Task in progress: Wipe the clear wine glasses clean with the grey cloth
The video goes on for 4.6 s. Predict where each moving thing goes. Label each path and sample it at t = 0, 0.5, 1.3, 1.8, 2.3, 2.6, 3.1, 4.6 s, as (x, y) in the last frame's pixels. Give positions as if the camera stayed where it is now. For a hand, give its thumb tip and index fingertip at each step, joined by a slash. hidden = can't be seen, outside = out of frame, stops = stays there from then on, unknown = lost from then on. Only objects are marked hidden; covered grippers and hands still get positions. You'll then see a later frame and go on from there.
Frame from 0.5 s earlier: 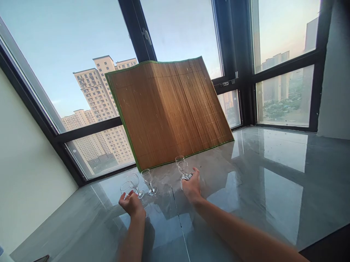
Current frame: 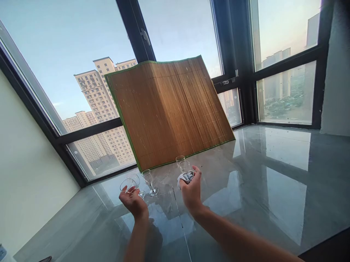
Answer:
grey cloth: (186, 178) (173, 186) (175, 176) (172, 178) (167, 182) (167, 182) (168, 190) (167, 190)
clear wine glass: (129, 188) (167, 183) (163, 180) (161, 184) (157, 185) (157, 184) (162, 190) (162, 190)
left hand: (137, 190)/(128, 187) (165, 190)/(161, 177) (160, 188)/(159, 178) (155, 186)/(158, 186) (151, 186)/(153, 183) (152, 185)/(154, 181) (162, 188)/(166, 185) (160, 187)/(163, 186)
right hand: (183, 179)/(192, 166) (171, 193)/(171, 174) (178, 182)/(175, 167) (174, 186)/(173, 168) (169, 198)/(165, 174) (168, 197)/(164, 174) (166, 200)/(169, 169) (166, 195)/(164, 176)

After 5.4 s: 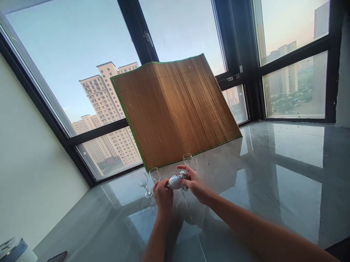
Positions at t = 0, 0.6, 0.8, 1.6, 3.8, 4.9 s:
grey cloth: (178, 181) (179, 181) (178, 181) (179, 180) (177, 190) (182, 196)
clear wine glass: (173, 183) (174, 182) (173, 183) (174, 182) (166, 177) (173, 171)
right hand: (179, 180)/(176, 169) (180, 178)/(178, 168) (179, 178)/(178, 168) (180, 176)/(178, 168) (181, 186)/(174, 183) (182, 191)/(174, 184)

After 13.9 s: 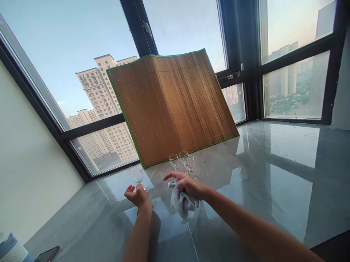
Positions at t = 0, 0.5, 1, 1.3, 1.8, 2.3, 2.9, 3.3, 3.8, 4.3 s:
grey cloth: (183, 199) (199, 218) (197, 226) (196, 230) (176, 202) (201, 238) (174, 197) (171, 186) (177, 207) (179, 212)
clear wine glass: (138, 178) (138, 178) (141, 177) (141, 176) (141, 177) (142, 176) (146, 176) (150, 174) stops
right hand: (183, 191)/(165, 182) (193, 210)/(166, 223) unknown

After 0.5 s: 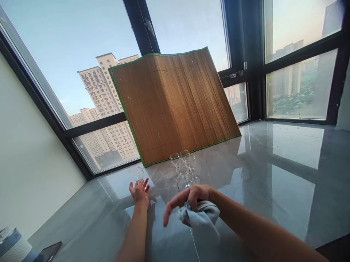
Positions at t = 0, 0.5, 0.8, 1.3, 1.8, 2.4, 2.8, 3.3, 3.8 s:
grey cloth: (200, 217) (198, 224) (197, 229) (178, 201) (203, 237) (175, 196) (173, 185) (178, 206) (180, 211)
clear wine glass: (139, 176) (142, 175) (142, 175) (142, 176) (143, 175) (147, 174) (151, 173) stops
left hand: (144, 180)/(132, 181) (147, 179)/(139, 178) (148, 179)/(140, 177) (149, 178)/(143, 176) (150, 178)/(144, 175) (152, 177)/(145, 174) (157, 177)/(149, 171) stops

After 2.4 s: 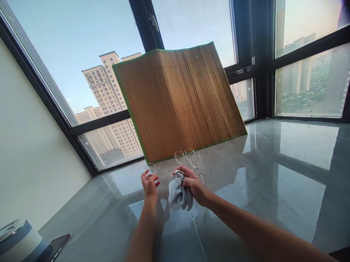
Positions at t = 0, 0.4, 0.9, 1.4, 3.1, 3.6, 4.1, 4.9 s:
grey cloth: (180, 193) (177, 182) (183, 203) (185, 208) (175, 189) (175, 200) (176, 184) (183, 163)
clear wine glass: (151, 171) (155, 170) (155, 171) (155, 171) (153, 171) (159, 172) (166, 173) (172, 173)
right hand: (184, 186)/(176, 176) (183, 187)/(173, 173) (186, 226)/(170, 188) (199, 237)/(172, 201) (179, 197)/(168, 170) (181, 210)/(168, 174) (182, 193)/(174, 165) (189, 169)/(185, 153)

